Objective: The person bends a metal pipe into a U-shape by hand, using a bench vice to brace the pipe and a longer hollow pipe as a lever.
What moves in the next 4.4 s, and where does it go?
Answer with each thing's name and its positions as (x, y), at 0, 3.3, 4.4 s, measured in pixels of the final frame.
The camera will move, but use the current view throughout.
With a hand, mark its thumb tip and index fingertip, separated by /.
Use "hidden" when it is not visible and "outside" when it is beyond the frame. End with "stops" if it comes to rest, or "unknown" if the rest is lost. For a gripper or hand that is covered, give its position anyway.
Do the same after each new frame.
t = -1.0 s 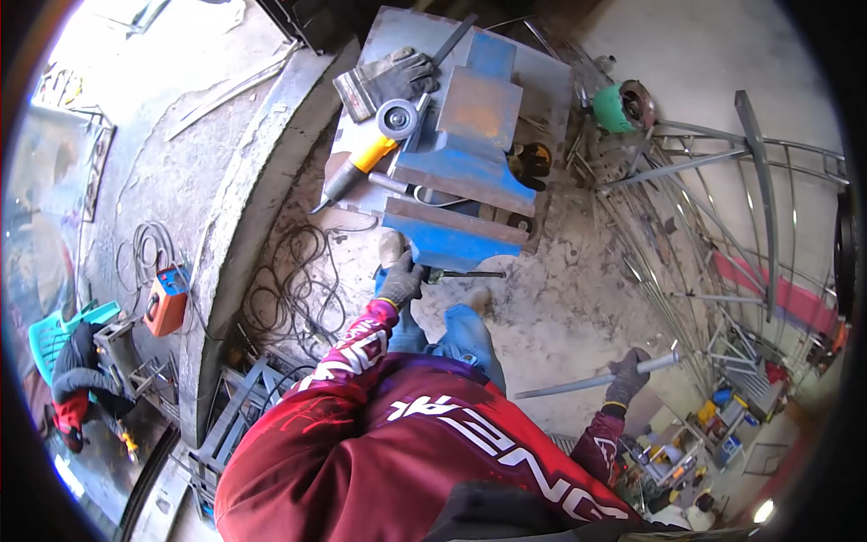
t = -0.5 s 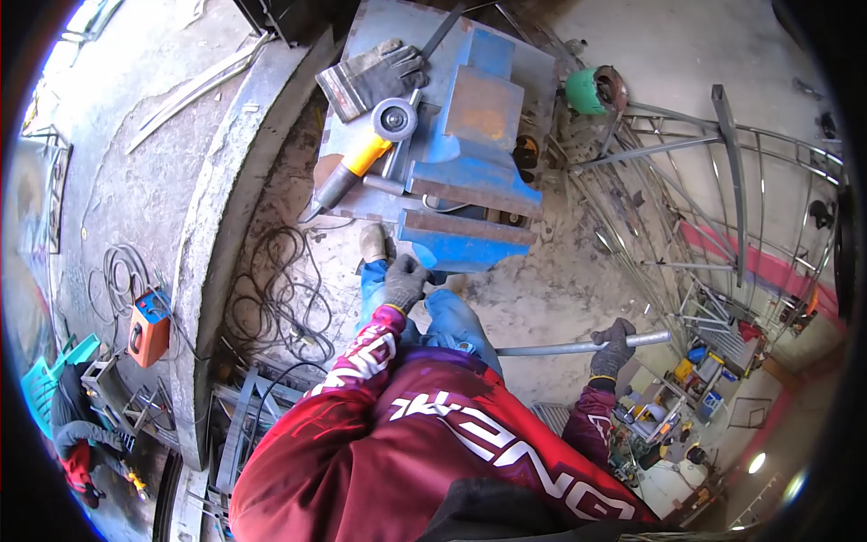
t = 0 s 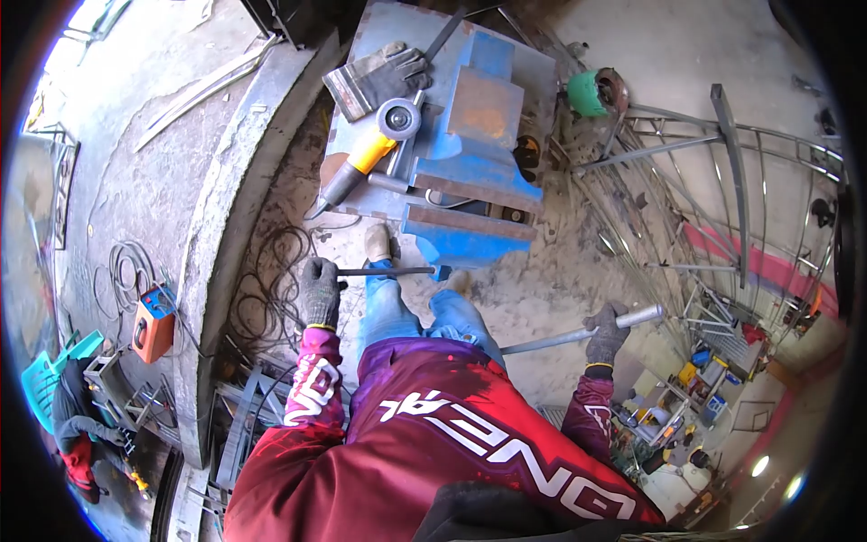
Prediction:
long hollow metal lever pipe: (583, 333) (202, 424) (648, 339)
dark steel vice handle bar: (382, 272) (335, 472) (528, 332)
left hand: (330, 263)/(333, 268) (338, 310)/(351, 308) (639, 344)/(632, 334)

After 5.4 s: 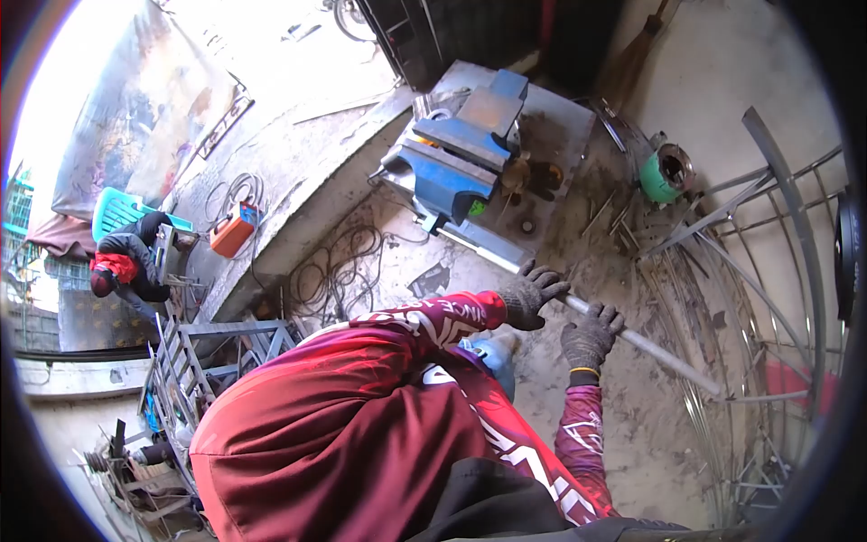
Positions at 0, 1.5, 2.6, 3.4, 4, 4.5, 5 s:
long hollow metal lever pipe: (583, 306) (542, 301) (515, 358) (476, 308) (482, 279) (478, 268) (531, 259)
dark steel vice handle bar: (458, 238) (468, 253) (450, 243) (394, 210) (382, 196) (377, 193) (386, 204)
left hand: (534, 327)/(565, 288) (424, 233)/(421, 227) (427, 227)/(429, 223) (365, 190)/(364, 191) (350, 174)/(345, 166) (462, 277)/(477, 259) (337, 154)/(336, 155)
right hand: (574, 327)/(597, 306) (552, 310)/(551, 306) (509, 378)/(511, 385) (474, 333)/(474, 345) (480, 318)/(489, 321) (489, 291)/(500, 280) (540, 297)/(552, 297)

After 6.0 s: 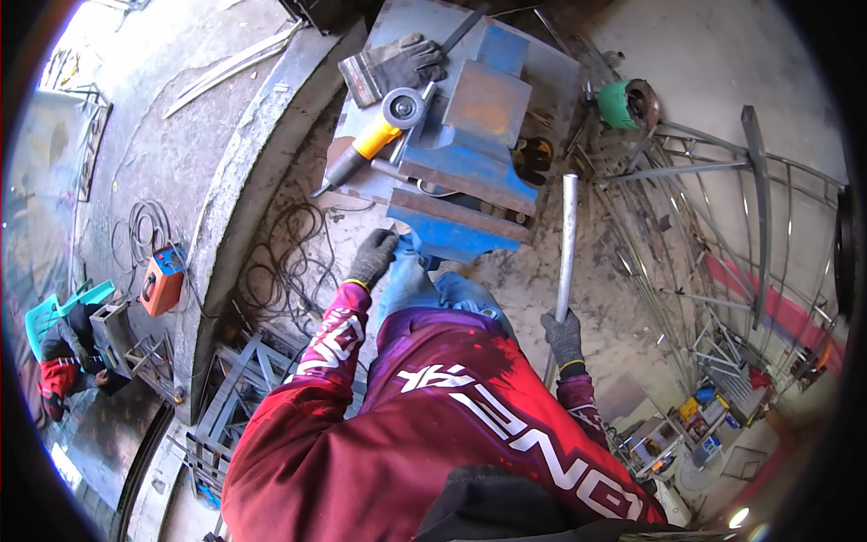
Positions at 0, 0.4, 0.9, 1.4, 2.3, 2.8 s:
long hollow metal lever pipe: (564, 282) (572, 239) (561, 144) (559, 135) (561, 127) (563, 136)
dark steel vice handle bar: (402, 251) (368, 209) (431, 240) (475, 262) (467, 286) (403, 271)
left hand: (395, 236)/(395, 237) (359, 201)/(360, 191) (468, 266)/(465, 258) (473, 246)/(478, 245) (517, 297)/(512, 297) (384, 271)/(382, 265)
right hand: (543, 315)/(549, 316) (567, 243)/(577, 237) (551, 132)/(558, 120) (549, 123)/(552, 108) (549, 113)/(558, 106) (544, 265)/(539, 256)

